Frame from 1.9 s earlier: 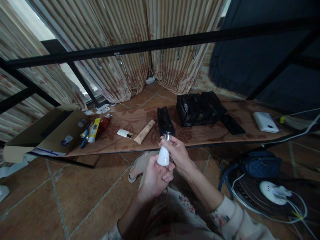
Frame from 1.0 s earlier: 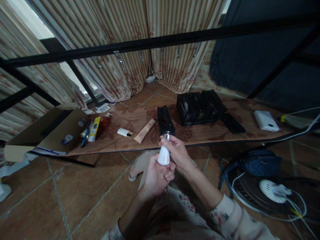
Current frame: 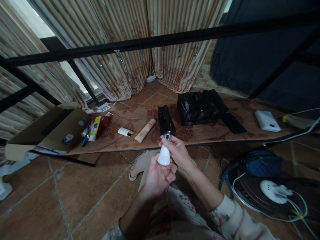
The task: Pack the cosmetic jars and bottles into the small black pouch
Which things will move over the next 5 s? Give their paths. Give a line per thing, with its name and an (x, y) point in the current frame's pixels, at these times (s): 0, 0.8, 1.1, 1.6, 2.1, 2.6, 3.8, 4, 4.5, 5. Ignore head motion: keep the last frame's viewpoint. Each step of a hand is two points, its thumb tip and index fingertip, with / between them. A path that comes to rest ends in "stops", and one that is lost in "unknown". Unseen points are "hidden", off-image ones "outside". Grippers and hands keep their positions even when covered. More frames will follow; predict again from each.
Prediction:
left hand: (160, 154)/(170, 159) (163, 154)/(171, 160) (163, 154)/(175, 162) (163, 154)/(177, 164) (163, 154)/(177, 164) (164, 155)/(176, 164) stops

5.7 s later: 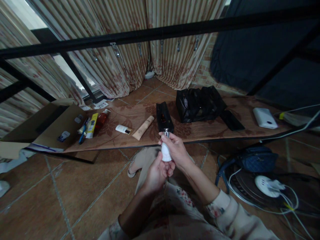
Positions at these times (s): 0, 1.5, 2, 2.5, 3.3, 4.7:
white tapered bottle with round silver cap: (166, 147) (166, 148) (166, 148) (166, 148) (165, 149) (161, 111)
left hand: (161, 152)/(172, 159) (161, 152)/(172, 160) (161, 152)/(172, 160) (161, 152)/(172, 160) (160, 150)/(170, 157) (164, 114)/(161, 111)
right hand: (162, 136)/(159, 134) (163, 137)/(159, 135) (163, 137)/(159, 135) (163, 137)/(160, 135) (165, 135)/(160, 134) (184, 128)/(178, 132)

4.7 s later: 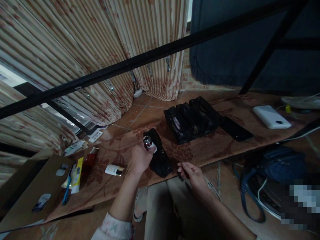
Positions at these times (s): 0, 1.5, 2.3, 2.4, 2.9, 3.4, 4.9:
white tapered bottle with round silver cap: (150, 145) (154, 150) (149, 151) (150, 150) (154, 148) stops
small black pouch: (159, 155) (159, 155) (151, 157) (152, 157) (155, 154) stops
left hand: (154, 148)/(151, 144) (153, 149)/(154, 146) (155, 162)/(152, 142) (155, 161)/(152, 142) (162, 155)/(160, 138) (158, 156)/(160, 153) (154, 159)/(158, 158)
right hand: (183, 163)/(178, 166) (177, 163)/(175, 163) (165, 150)/(163, 148) (165, 151)/(163, 148) (168, 154)/(167, 149) (168, 155)/(166, 152) (165, 164)/(165, 153)

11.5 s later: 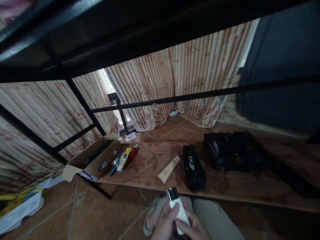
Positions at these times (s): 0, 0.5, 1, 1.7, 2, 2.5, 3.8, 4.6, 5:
flat white bottle with wide silver cap: (178, 209) (175, 200) (179, 203) (186, 213) (190, 216) (196, 225) (197, 222) stops
left hand: (178, 205)/(183, 207) (172, 193)/(177, 194) (173, 193)/(181, 194) (179, 196)/(191, 205) (189, 207)/(195, 210) outside/(205, 224) (200, 236)/(204, 230) stops

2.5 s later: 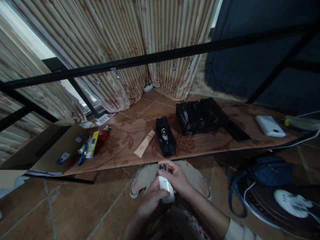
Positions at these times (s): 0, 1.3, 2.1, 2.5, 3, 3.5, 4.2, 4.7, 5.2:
flat white bottle with wide silver cap: (166, 185) (166, 183) (165, 182) (165, 183) (167, 185) (166, 185) (167, 187) (167, 182) (156, 152)
left hand: (170, 194)/(173, 181) (169, 191)/(173, 185) (169, 191)/(172, 185) (169, 191)/(172, 185) (170, 194)/(174, 188) (169, 193)/(174, 186) (170, 193)/(174, 188) (168, 174)/(174, 183) (158, 148)/(162, 150)
right hand: (159, 171)/(159, 164) (166, 168)/(164, 165) (167, 169)/(163, 165) (166, 169)/(163, 166) (167, 169)/(163, 166) (165, 172)/(161, 161) (170, 158)/(164, 157) (166, 168)/(162, 163) (183, 152)/(178, 153)

